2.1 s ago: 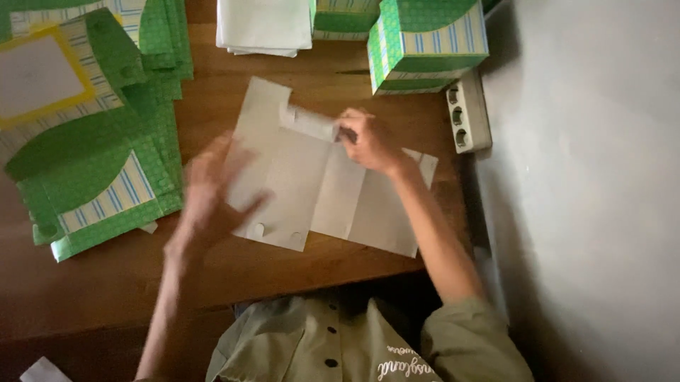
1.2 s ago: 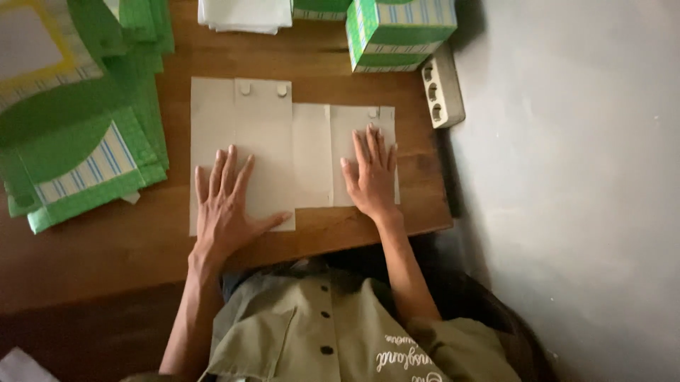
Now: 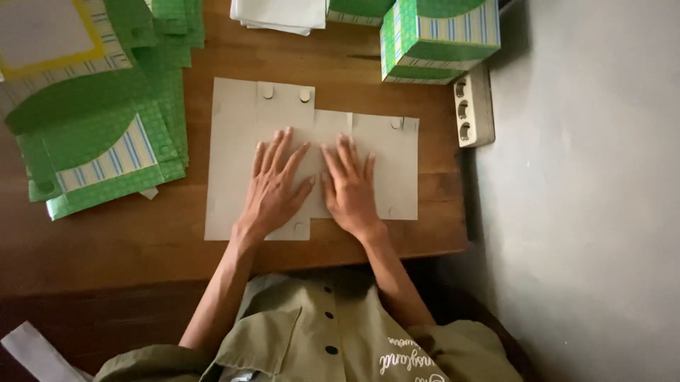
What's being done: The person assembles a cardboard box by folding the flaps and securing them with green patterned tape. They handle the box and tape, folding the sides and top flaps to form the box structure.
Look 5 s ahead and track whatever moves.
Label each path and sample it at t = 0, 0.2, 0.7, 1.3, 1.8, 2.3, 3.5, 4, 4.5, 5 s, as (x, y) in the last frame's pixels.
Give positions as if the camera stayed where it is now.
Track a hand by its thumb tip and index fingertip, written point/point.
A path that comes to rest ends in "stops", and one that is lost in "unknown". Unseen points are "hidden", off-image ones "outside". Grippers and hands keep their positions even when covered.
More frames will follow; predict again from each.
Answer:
green box blank with plain grey inside: (308, 162) (308, 164) (308, 163) (309, 162) (304, 164) (306, 163) (311, 150) stops
left hand: (312, 181)/(305, 145) (294, 175)/(280, 137) (387, 208)/(383, 163) (278, 168)/(257, 127) (269, 170)/(245, 133) (302, 169)/(298, 134) (390, 195)/(400, 150) (386, 195)/(399, 149) (388, 195)/(399, 151) (387, 190)/(398, 149)
right hand: (328, 176)/(324, 147) (375, 166)/(375, 142) (396, 162)/(400, 137) (398, 161)/(399, 139) (308, 191)/(305, 163) (417, 183)/(427, 166) (396, 188)/(405, 168) (397, 161)/(410, 152) (404, 136)/(416, 126) (394, 187)/(412, 165)

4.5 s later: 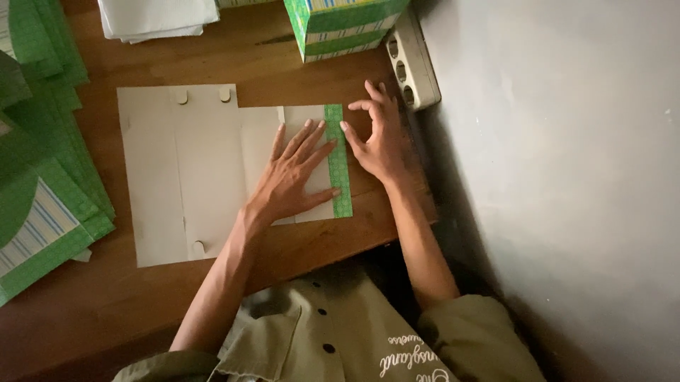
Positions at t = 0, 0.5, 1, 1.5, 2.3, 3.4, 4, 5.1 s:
green box blank with plain grey inside: (237, 170) (236, 167) (237, 169) (237, 169) (236, 170) (253, 194) (256, 189) (259, 167)
left hand: (339, 192)/(338, 142) (337, 186)/(337, 140) (336, 187)/(336, 141) (338, 189)/(334, 144) (336, 188)/(332, 146) (324, 269)/(314, 202) (253, 181)/(264, 157) (347, 191)/(336, 137)
right hand: (341, 123)/(351, 108) (342, 182)/(356, 153) (341, 179)/(357, 147) (336, 122)/(350, 99) (340, 188)/(355, 150) (372, 185)/(368, 182) (378, 185)/(376, 192) (352, 180)/(347, 174)

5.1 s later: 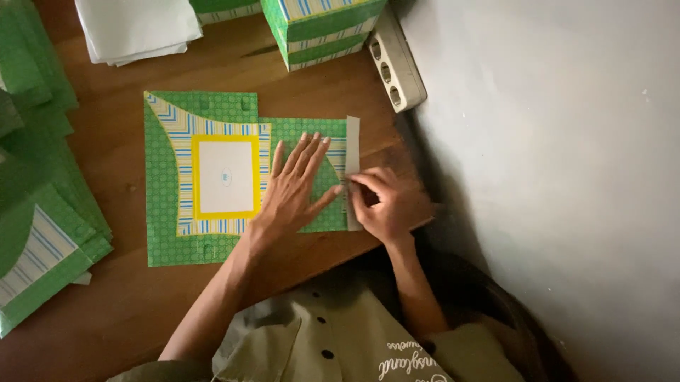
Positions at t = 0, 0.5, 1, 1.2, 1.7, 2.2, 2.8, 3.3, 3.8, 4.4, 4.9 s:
green box blank with plain grey inside: (258, 176) (257, 176) (254, 176) (253, 176) (253, 178) (254, 177) (254, 178) (253, 178) (253, 179) (252, 179) (250, 198)
left hand: (346, 193)/(331, 141) (344, 195)/(342, 155) (343, 197)/(339, 157) (343, 196)/(340, 156) (344, 197)/(339, 157) (342, 196)/(339, 156) (342, 196)/(338, 156) (343, 197)/(339, 158) (342, 199)/(337, 158) (330, 190)/(328, 150) (260, 232)/(245, 197)
right hand: (350, 181)/(345, 176) (356, 184)/(354, 177) (352, 170)/(366, 156) (351, 148)/(364, 137) (352, 149)/(368, 135) (352, 188)/(364, 180) (352, 168)/(359, 157) (351, 131)/(360, 129) (352, 169)/(357, 154) (350, 163)/(358, 151) (349, 168)/(347, 155)

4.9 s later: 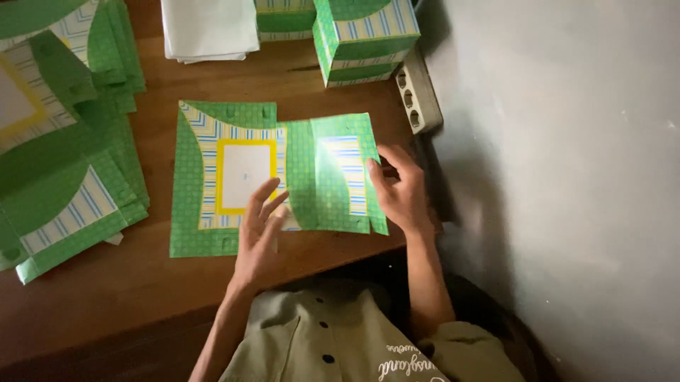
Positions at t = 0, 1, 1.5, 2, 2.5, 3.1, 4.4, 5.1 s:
green box blank with plain grey inside: (278, 178) (258, 149) (262, 162) stops
stack of white paper sheets: (210, 27) (210, 27) (210, 27) (210, 27) (210, 27) (210, 27) (212, 14) (261, 70)
left hand: (283, 209)/(273, 179) (186, 135)/(182, 127) (272, 260)/(259, 218) (278, 260)/(264, 221) (278, 259)/(264, 222) (278, 260)/(265, 222) (199, 30)/(172, 20) (252, 77)/(240, 76)
right hand: (369, 163)/(368, 152) (277, 269)/(267, 272) (283, 270)/(279, 266) (340, 248)/(331, 229) (330, 243)/(330, 230) (320, 249)/(320, 228) (241, 51)/(253, 33) (295, 117)/(294, 93)

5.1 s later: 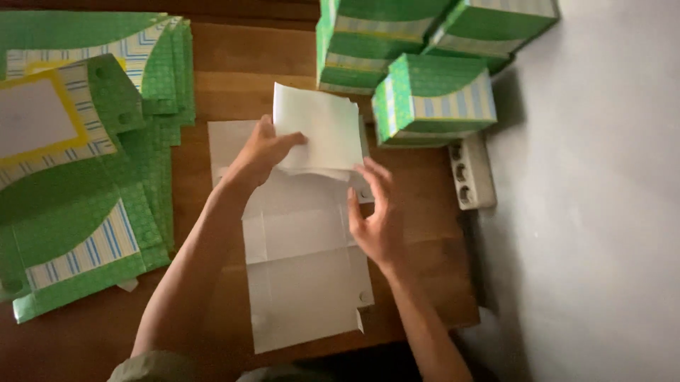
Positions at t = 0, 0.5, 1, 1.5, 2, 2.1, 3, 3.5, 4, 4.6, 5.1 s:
green box blank with plain grey inside: (297, 218) (303, 217) (292, 251) (298, 247) (295, 241) (295, 241) (294, 247) (297, 239) (301, 253) (299, 250) (296, 246)
stack of white paper sheets: (317, 129) (329, 133) (332, 129) (284, 117) (241, 93) (248, 92) (248, 122) stops
left hand: (307, 136)/(293, 131) (311, 143)/(284, 115) (316, 143)/(301, 119) (257, 130)/(245, 111) (213, 108)/(193, 82) (223, 105)/(198, 73) (291, 242)/(279, 203) (336, 322)/(321, 261) (353, 339)/(335, 283) (336, 332)/(339, 288) (334, 331)/(339, 288)
right hand: (349, 191)/(353, 166) (327, 273)/(326, 241) (328, 312)/(321, 274) (322, 274)/(318, 246) (316, 264)/(313, 235) (317, 264)/(312, 236) (337, 286)/(319, 238) (369, 333)/(366, 312) (351, 346)/(364, 315) (341, 338)/(364, 313) (341, 342)/(363, 311)

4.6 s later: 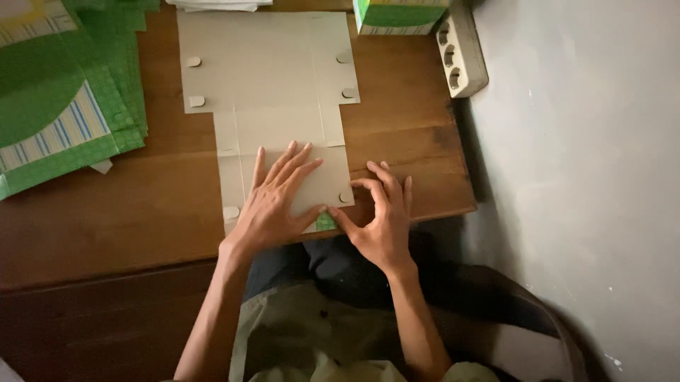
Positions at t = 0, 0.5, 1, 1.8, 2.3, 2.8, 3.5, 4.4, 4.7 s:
green box blank with plain grey inside: (276, 114) (273, 111) (272, 113) (262, 112) (259, 113) (259, 116) (264, 117) stops
left hand: (324, 212)/(323, 162) (322, 210)/(323, 162) (322, 212)/(324, 165) (263, 211)/(250, 194) (239, 247)/(229, 236) (254, 246)/(252, 242) (257, 250)/(241, 176) (246, 221)/(239, 175) (252, 233)/(245, 181)
right hand: (328, 210)/(352, 186) (329, 219)/(350, 186) (329, 218)/(349, 186) (325, 236)/(291, 189) (310, 228)/(274, 196) (259, 234)/(276, 179) stops

